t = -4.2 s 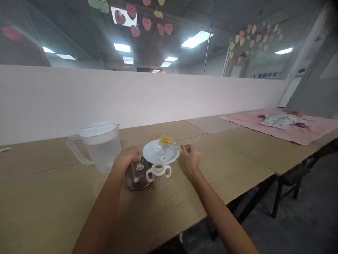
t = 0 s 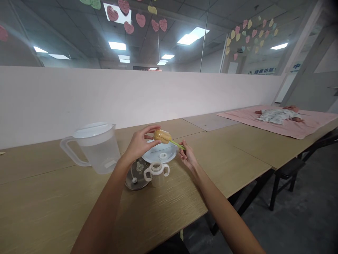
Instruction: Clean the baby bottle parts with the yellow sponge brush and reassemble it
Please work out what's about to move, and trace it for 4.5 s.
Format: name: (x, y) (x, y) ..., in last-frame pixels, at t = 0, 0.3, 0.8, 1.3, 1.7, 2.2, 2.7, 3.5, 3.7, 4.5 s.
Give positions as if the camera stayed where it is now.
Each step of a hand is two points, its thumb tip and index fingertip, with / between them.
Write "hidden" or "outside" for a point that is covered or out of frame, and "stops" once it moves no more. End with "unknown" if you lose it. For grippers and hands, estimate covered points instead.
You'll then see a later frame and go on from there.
yellow sponge brush with green handle: (171, 140) (172, 141) (171, 148) (169, 146) (168, 145) (168, 142) (168, 146) (161, 148) stops
clear dome bottle cap: (159, 135) (161, 137) (160, 149) (157, 143) (155, 143) (155, 141) (155, 144) (148, 145) stops
left hand: (161, 141)/(161, 128) (166, 141)/(163, 131) (165, 140)/(156, 149) (166, 147)/(159, 140) (162, 151)/(158, 140) (156, 147)/(163, 140) (163, 152)/(162, 140) (149, 151)/(156, 144) (155, 151)/(157, 143) (155, 143)/(153, 140)
right hand: (184, 140)/(180, 144) (183, 141)/(180, 145) (180, 143)/(178, 145) (179, 143)/(178, 145) (178, 144)/(177, 144) (178, 145)/(176, 145) (177, 145)/(176, 144) (174, 148)/(173, 148) stops

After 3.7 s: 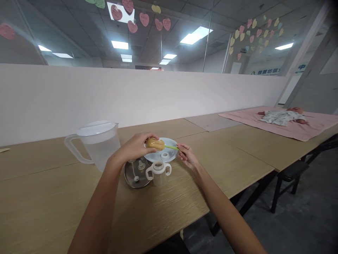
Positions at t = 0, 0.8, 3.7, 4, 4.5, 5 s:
yellow sponge brush with green handle: (165, 147) (164, 146) (164, 143) (167, 140) (175, 138) (169, 138)
clear dome bottle cap: (152, 143) (151, 144) hidden (138, 175) stops
white bottle collar ring: (165, 155) (165, 155) (165, 155) (165, 155) (164, 155) (158, 141)
left hand: (158, 149)/(160, 141) (158, 142)/(155, 139) unknown
right hand: (178, 146)/(177, 146) (177, 144)/(175, 145) (176, 145)/(175, 146) (180, 143)/(180, 144) (188, 142)/(189, 144) (183, 143)/(184, 143)

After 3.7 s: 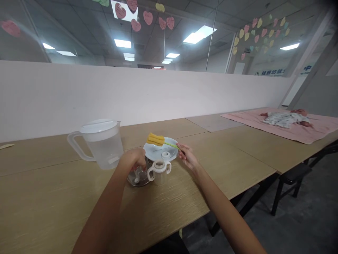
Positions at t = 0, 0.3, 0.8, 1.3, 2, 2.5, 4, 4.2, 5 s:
yellow sponge brush with green handle: (165, 143) (168, 139) (176, 138) (170, 137) (175, 136) (173, 138) (167, 142) stops
white bottle collar ring: (166, 155) (166, 155) (165, 154) (160, 140) (139, 156) (141, 163) stops
right hand: (178, 144)/(176, 145) (181, 143)/(181, 143) (189, 142)/(190, 143) (184, 143)/(185, 143) (187, 142)/(188, 141) (186, 142)/(186, 142) (182, 144)/(182, 143) stops

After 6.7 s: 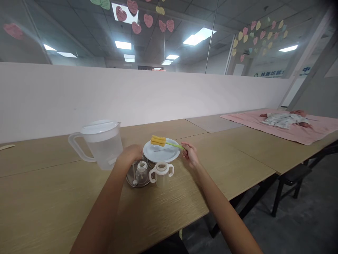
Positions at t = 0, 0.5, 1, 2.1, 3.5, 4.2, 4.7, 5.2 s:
yellow sponge brush with green handle: (167, 143) (170, 140) (171, 140) (177, 136) (181, 137) (192, 141) (193, 168) hidden
baby bottle with white handles: (162, 174) (165, 177) (164, 175) (147, 135) (135, 143) (154, 137) (150, 136) (150, 134)
left hand: (140, 159)/(142, 158) (170, 170)/(171, 169) (171, 166)/(165, 169) (153, 139)/(153, 126) (145, 143)/(152, 140) (161, 134)/(154, 124) (158, 132)/(150, 123) (158, 130)/(149, 122)
right hand: (182, 144)/(182, 144) (184, 144)/(184, 143) (184, 144)/(185, 143) (186, 142)/(187, 142) (196, 141)/(194, 142) (193, 150)/(193, 147) (212, 172)/(206, 173) unknown

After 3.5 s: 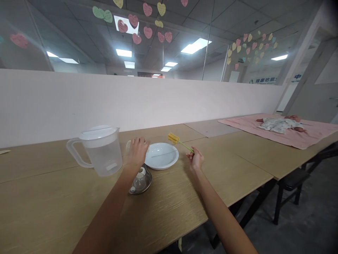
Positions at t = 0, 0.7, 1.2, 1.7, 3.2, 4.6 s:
yellow sponge brush with green handle: (180, 143) (191, 146) (192, 173) hidden (182, 178) (170, 186)
baby bottle with white handles: (134, 148) (153, 142) (149, 141) (149, 139) (151, 141) (150, 142)
left hand: (144, 148)/(151, 145) (160, 140)/(153, 129) (157, 138)/(149, 129) (156, 136)/(148, 127) (158, 139)/(151, 129) (158, 140)/(152, 130)
right hand: (194, 146)/(192, 147) (192, 155)/(192, 152) (210, 178)/(205, 179) unknown

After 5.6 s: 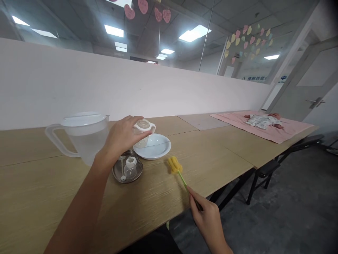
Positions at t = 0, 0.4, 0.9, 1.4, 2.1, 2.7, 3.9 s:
yellow sponge brush with green handle: (181, 175) (174, 183) (183, 181) (184, 185) (215, 158) (220, 148) (194, 144)
right hand: (190, 198)/(183, 190) (185, 205)/(177, 198) (194, 199)/(188, 194) (202, 203)/(196, 199) (221, 169)/(220, 166) (222, 153)/(220, 154) (203, 147)/(200, 147)

